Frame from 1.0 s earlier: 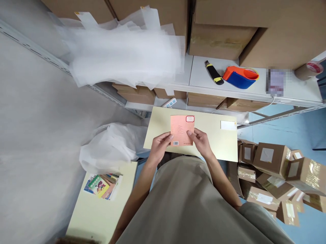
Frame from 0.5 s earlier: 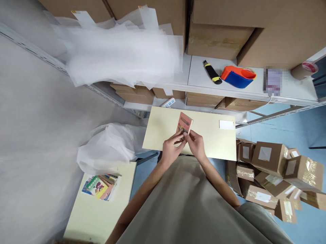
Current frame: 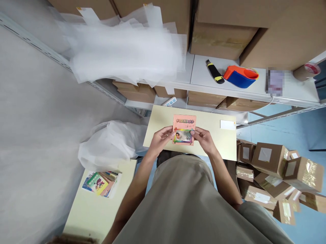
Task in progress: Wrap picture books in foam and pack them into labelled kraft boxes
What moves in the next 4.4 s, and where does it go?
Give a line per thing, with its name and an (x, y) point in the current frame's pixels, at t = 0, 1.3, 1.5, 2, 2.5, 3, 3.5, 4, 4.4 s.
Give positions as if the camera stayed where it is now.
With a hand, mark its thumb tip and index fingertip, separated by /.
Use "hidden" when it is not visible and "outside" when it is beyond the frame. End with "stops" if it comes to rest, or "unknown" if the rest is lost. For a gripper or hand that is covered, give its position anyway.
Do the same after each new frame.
small pink picture book: (184, 130) (178, 134) (180, 132) (178, 130) (182, 127) (177, 132) (167, 123) (166, 122) (160, 118)
left hand: (176, 132)/(176, 128) (166, 137)/(168, 132) (170, 137)/(169, 133) (168, 131)/(170, 137) (187, 136)/(190, 134) (170, 127)/(172, 124) (153, 121)/(156, 118) (152, 119)/(154, 117) (130, 105)/(134, 104)
right hand: (191, 132)/(186, 130) (188, 133)/(184, 131) (187, 134)/(185, 132) (189, 131)/(187, 136) (181, 132)/(180, 130) (178, 129)/(180, 130) (165, 120)/(165, 120) (163, 120)/(162, 120) (149, 112)/(151, 113)

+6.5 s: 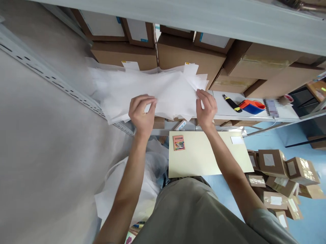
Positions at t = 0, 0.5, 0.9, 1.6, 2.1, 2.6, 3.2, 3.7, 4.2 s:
small pink picture book: (179, 142) (179, 142) (179, 142) (179, 142) (179, 142) (179, 142) (179, 142) (179, 140) (198, 137)
white foam sheet: (163, 96) (186, 135) (207, 144) (209, 151) (208, 152) (204, 152) (201, 151) (201, 152) (209, 150)
left hand: (153, 99)/(155, 100) (189, 142)/(193, 141) (202, 151)/(205, 150) (198, 159)/(199, 156) (199, 162)/(197, 156) (193, 160)/(183, 152) (179, 145)/(175, 142) (177, 139)/(175, 139) (196, 136)/(193, 137)
right hand: (199, 99)/(193, 91) (228, 144)/(226, 143) (238, 147)/(237, 145) (226, 157)/(220, 153) (220, 162)/(220, 155) (201, 157)/(204, 148) (185, 148)/(187, 154) (185, 148)/(187, 152) (201, 144)/(197, 148)

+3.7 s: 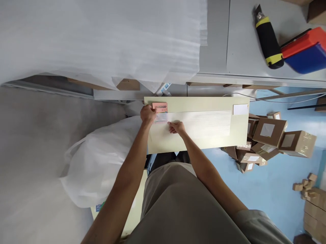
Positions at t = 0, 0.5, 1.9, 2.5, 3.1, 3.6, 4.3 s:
small pink picture book: (160, 111) (184, 113) (210, 122) (212, 121) (210, 122) (212, 122) (204, 124)
white foam sheet: (188, 128) (199, 126) (191, 127) (190, 127) (192, 127) (200, 125) (196, 123)
left hand: (156, 110)/(154, 109) (181, 112)/(177, 113) (206, 121)/(203, 119) (210, 124)/(208, 127) (206, 126)/(206, 126) (215, 130)/(209, 127) (207, 130)/(204, 131)
right hand: (167, 122)/(170, 128) (190, 118)/(183, 123) (225, 126)/(225, 128) (211, 129)/(209, 131) (215, 120)/(214, 120) (217, 120)/(216, 111) (206, 115)/(206, 112)

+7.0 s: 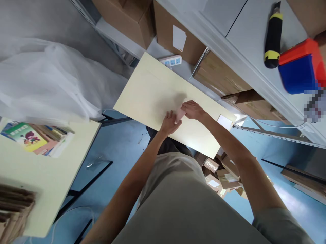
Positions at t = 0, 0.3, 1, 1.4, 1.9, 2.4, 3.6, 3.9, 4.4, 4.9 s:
small pink picture book: (181, 113) (172, 110) (171, 107) (171, 105) (161, 95) (156, 97) (140, 92) (144, 97) (150, 87) (145, 76)
white foam sheet: (178, 111) (170, 109) (170, 107) (171, 105) (161, 96) (158, 97) (141, 93) (145, 98) (150, 89) (146, 78)
left hand: (180, 121)/(176, 115) (169, 116)/(166, 109) (155, 113)/(164, 104) (157, 115)/(165, 106) (148, 98)/(155, 98) (148, 101)/(151, 99) (135, 91)/(136, 90) unknown
right hand: (186, 112)/(181, 109) (178, 101)/(174, 100) (173, 115)/(176, 114) (171, 113)/(172, 114) (152, 106)/(155, 103) (159, 108)/(163, 105) (147, 99)/(147, 98) (148, 102)/(149, 101) (154, 93)/(156, 92) unknown

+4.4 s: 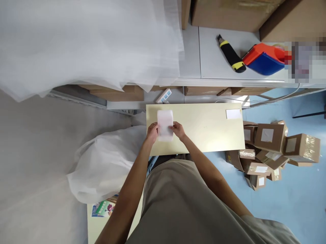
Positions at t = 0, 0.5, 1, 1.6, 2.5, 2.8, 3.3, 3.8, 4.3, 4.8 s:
small pink picture book: (165, 125) (157, 119) (156, 121) hidden hidden hidden hidden hidden hidden hidden
white foam sheet: (165, 125) (158, 120) (160, 118) stops
kraft box with white label: hidden hidden hidden outside outside outside outside outside outside (217, 207)
left hand: (159, 126)/(158, 124) (154, 120)/(153, 118) (152, 144)/(150, 138) (151, 233)/(144, 224) outside outside outside outside outside (180, 183)/(170, 170)

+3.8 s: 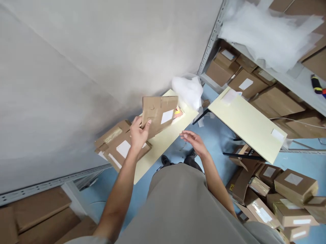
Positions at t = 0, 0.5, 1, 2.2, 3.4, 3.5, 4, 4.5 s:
kraft box with white label: (159, 114) (253, 103) (290, 99) (275, 104) (288, 101) (287, 102) (285, 104) (289, 103)
left hand: (151, 120)/(149, 120) (224, 105)/(215, 104) (257, 100)/(246, 99) (246, 104)/(243, 103) (259, 106)/(252, 104) (258, 108)/(253, 104) (255, 108)/(254, 107) (259, 106)/(254, 108)
right hand: (184, 135)/(182, 133) (252, 122)/(246, 120) (277, 123)/(270, 125) (273, 121)/(264, 121) (279, 119)/(271, 121) (277, 119)/(270, 122) (274, 121)/(272, 117) (278, 118)/(270, 119)

